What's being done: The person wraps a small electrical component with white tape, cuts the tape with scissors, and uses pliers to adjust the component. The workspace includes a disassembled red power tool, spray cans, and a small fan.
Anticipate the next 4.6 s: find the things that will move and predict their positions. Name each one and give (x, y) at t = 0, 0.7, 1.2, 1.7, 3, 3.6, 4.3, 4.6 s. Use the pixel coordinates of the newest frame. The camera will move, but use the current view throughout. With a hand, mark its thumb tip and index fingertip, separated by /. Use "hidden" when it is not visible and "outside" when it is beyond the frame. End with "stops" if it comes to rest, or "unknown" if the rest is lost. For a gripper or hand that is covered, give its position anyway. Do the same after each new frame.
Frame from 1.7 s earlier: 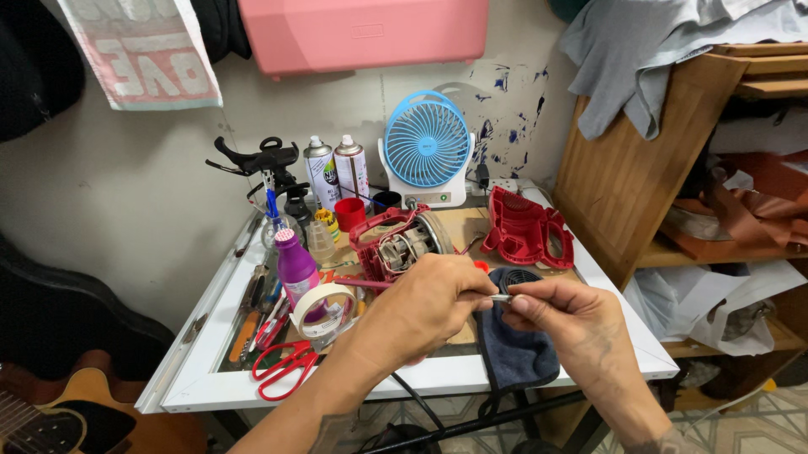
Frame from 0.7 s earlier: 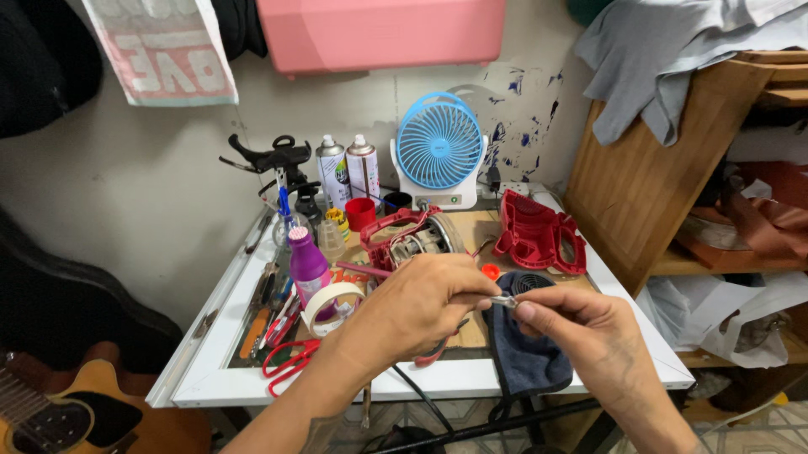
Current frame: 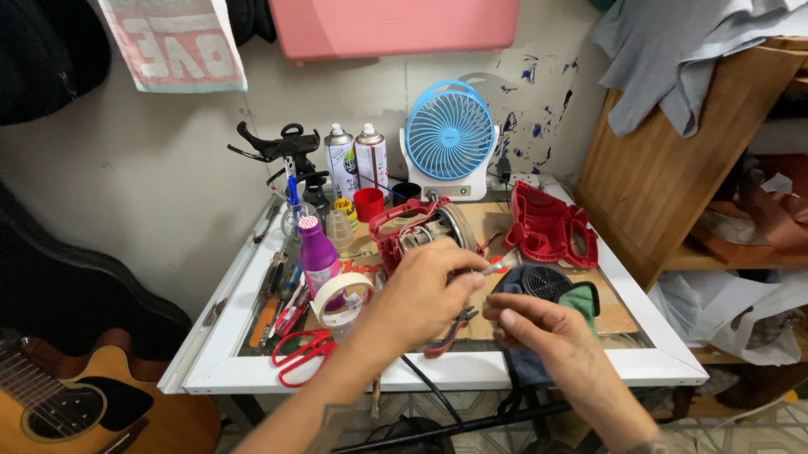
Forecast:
pink-handled paintbrush with wide bristles: (490, 269) (526, 282) (539, 275) (539, 280) (544, 294) (535, 286) stops
red and black pliers: (451, 330) (461, 320) (455, 283) (493, 295) (514, 304) (508, 297) stops
left hand: (482, 279)/(486, 269) (470, 347)/(456, 301) (454, 300)/(448, 277) (498, 311)/(471, 294) (515, 323)/(482, 334) (514, 312)/(480, 329) (512, 313)/(488, 323) (513, 314)/(493, 321)
right hand: (506, 313)/(488, 297) (539, 296)/(520, 291) (552, 287)/(531, 271) (555, 294)/(535, 273) (564, 308)/(540, 283) (551, 300)/(532, 277) stops

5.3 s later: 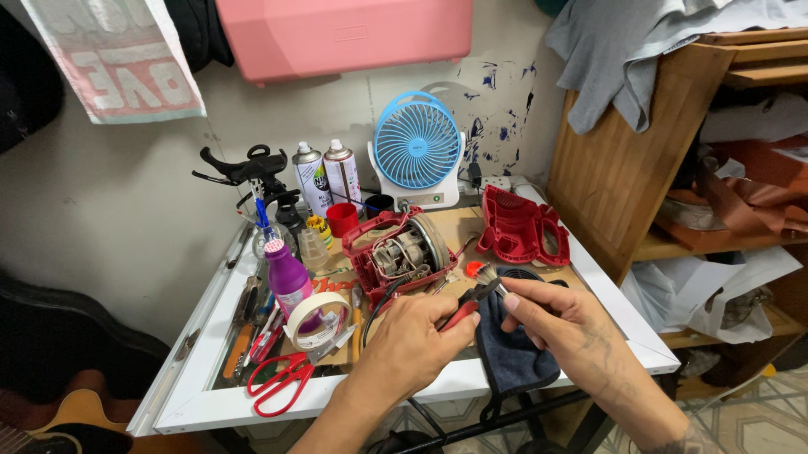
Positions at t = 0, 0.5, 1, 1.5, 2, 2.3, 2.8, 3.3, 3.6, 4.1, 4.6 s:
pink-handled paintbrush with wide bristles: (500, 289) (501, 285) (502, 284) (518, 280) (521, 275) (510, 282) (510, 283) (528, 274) (531, 273) (536, 315) (511, 319)
red and black pliers: (465, 305) (464, 301) (468, 298) (463, 316) (473, 305) (475, 304) (478, 303) (468, 304) (427, 311) (340, 329) (221, 326)
left hand: (476, 319)/(453, 329) (476, 315)/(456, 323) (481, 314)/(467, 316) (472, 334)/(445, 351) (483, 323)/(453, 343) (489, 322)/(465, 334) (490, 318)/(477, 323) (481, 320)/(457, 328) (440, 323)/(412, 340) (341, 349)/(311, 359) (222, 337)/(191, 352)
right hand: (514, 304)/(497, 284) (515, 297)/(497, 282) (513, 296)/(498, 279) (517, 296)/(517, 281) (525, 289)/(516, 277) (520, 295)/(508, 286) (521, 295)/(509, 288) (533, 289)/(519, 269) (534, 292)/(525, 253) (515, 283)/(499, 267) (486, 260)/(465, 273)

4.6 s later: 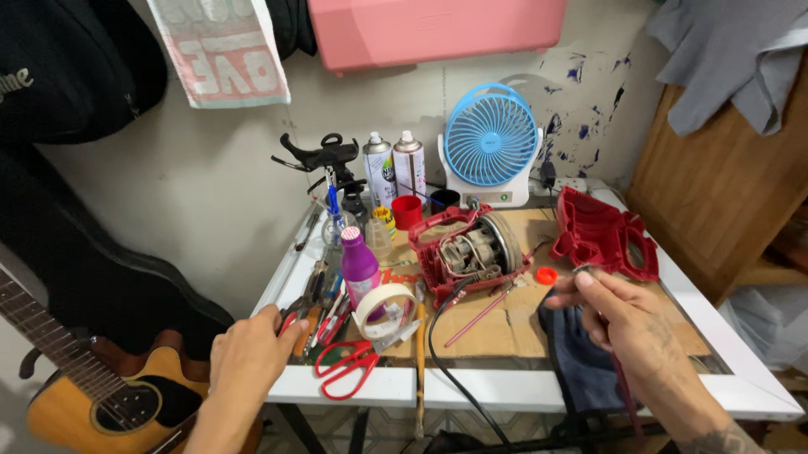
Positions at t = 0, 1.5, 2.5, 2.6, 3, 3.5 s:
pink-handled paintbrush with wide bristles: (611, 343) (478, 332) (526, 339) (526, 340) (549, 335) (567, 346)
red and black pliers: (298, 310) (271, 331) stops
round black grille cover: (597, 307) (597, 307) (619, 307) (615, 303) (612, 304) (608, 306)
left hand: (305, 322)/(276, 332) (509, 321)/(505, 316) (543, 331)/(543, 318) (547, 328)/(548, 314) (582, 321)/(583, 312) (588, 328)/(588, 320)
right hand: (584, 275)/(557, 287) (554, 309)/(539, 324) (635, 300)/(631, 291) (635, 301)/(634, 291) (638, 298)/(638, 283) (634, 305)/(628, 288)

